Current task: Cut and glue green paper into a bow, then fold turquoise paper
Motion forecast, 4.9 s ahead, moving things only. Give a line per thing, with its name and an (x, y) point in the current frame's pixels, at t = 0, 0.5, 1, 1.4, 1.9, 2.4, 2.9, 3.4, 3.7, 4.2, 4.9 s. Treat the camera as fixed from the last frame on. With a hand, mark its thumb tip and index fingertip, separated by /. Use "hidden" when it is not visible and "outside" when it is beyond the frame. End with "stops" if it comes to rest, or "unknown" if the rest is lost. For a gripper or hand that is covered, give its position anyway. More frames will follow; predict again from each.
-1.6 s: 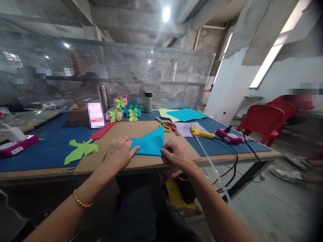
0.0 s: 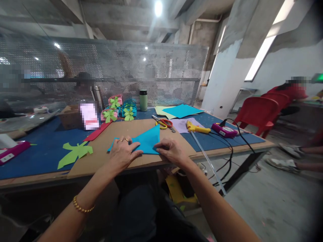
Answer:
left hand: (142, 151)/(139, 145) (142, 152)/(140, 144) (142, 152)/(141, 144) (142, 152)/(145, 146) (156, 134)/(159, 137) (154, 134)/(158, 131) (149, 152)/(153, 151) (153, 160)/(155, 151) (154, 168)/(156, 152) stops
right hand: (157, 149)/(153, 148) (157, 150)/(154, 149) (157, 150)/(154, 150) (158, 151)/(154, 150) (159, 152)/(155, 151) (158, 152)/(155, 151) (158, 151)/(154, 151) (158, 150)/(155, 150) (164, 145)/(158, 144) (161, 138)/(160, 142) (157, 138)/(158, 139)

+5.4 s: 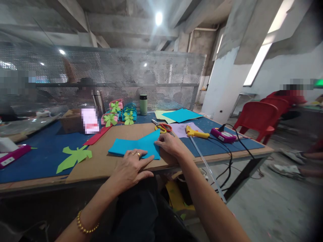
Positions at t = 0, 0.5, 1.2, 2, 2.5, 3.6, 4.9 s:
left hand: (152, 173)/(153, 157) (152, 163)/(153, 157) (148, 160)/(148, 162) (150, 159)/(149, 161) stops
right hand: (156, 142)/(158, 145) (156, 145)/(155, 140) (165, 162)/(160, 162) (162, 165)/(160, 163) (160, 166)/(158, 162) (160, 166)/(158, 161) (164, 167)/(160, 163)

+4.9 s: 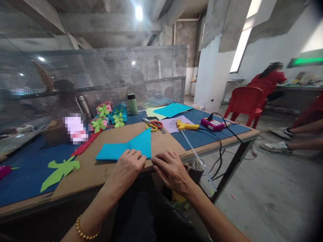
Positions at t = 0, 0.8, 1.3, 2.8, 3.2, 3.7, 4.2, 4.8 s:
left hand: (142, 161)/(141, 163) (142, 163)/(142, 164) (141, 163)/(141, 165) (133, 173)/(129, 154) (126, 172)/(126, 154) (119, 170)/(118, 155) (119, 175)/(121, 157) (121, 175)/(121, 156)
right hand: (155, 166)/(151, 162) (153, 164)/(152, 163) (154, 164)/(152, 163) (150, 166)/(147, 157) (150, 166)/(147, 158) (151, 168)/(148, 161) (150, 167)/(150, 162) (142, 171)/(148, 165)

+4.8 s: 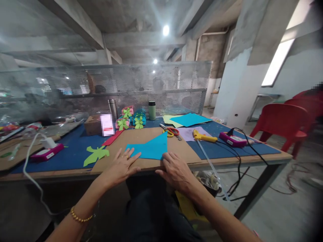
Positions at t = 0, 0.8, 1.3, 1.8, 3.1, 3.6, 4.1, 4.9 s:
folded turquoise paper sheet: (150, 149) (149, 148) (150, 147) (148, 148) (149, 148) (141, 147) (137, 146) (138, 147)
small metal craft knife: (179, 137) (179, 137) (179, 137) (179, 137) (179, 137) (179, 138) (180, 139) (160, 142)
left hand: (140, 169)/(140, 154) (142, 176)/(144, 154) (155, 179)/(153, 155) (135, 172)/(132, 153) (151, 173)/(149, 156) (148, 173)/(143, 154) stops
right hand: (158, 170)/(163, 166) (155, 173)/(160, 165) (157, 170)/(161, 165) (156, 171)/(160, 165) (189, 153)/(193, 157) unknown

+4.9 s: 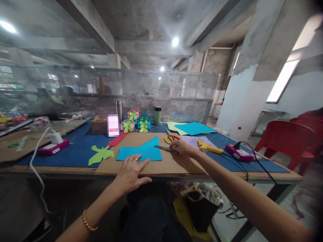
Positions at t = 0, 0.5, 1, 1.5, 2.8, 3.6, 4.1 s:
small metal craft knife: (165, 149) (168, 159) (168, 160) (167, 160) (164, 161) (157, 160) (156, 160)
left hand: (151, 180)/(149, 159) (153, 174)/(150, 157) (147, 153)/(152, 152) (146, 154)/(152, 152) (146, 154)/(154, 151) (144, 153)/(152, 152) (144, 153)/(152, 152)
right hand: (168, 147)/(170, 149) (170, 158)/(168, 160) (171, 159)/(166, 159) (166, 158)/(163, 158) (165, 159)/(169, 167) (161, 159)/(160, 165) (159, 159)/(154, 162)

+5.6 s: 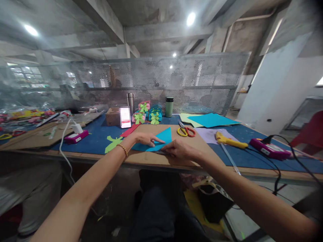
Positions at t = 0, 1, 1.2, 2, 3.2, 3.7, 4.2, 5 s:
small metal craft knife: (163, 151) (156, 151) (154, 152) (150, 151) (146, 151) (144, 151) stops
right hand: (167, 151)/(160, 151) (159, 153)/(154, 152) (157, 154)/(152, 152) (153, 152)/(148, 150) (148, 152)/(144, 150) stops

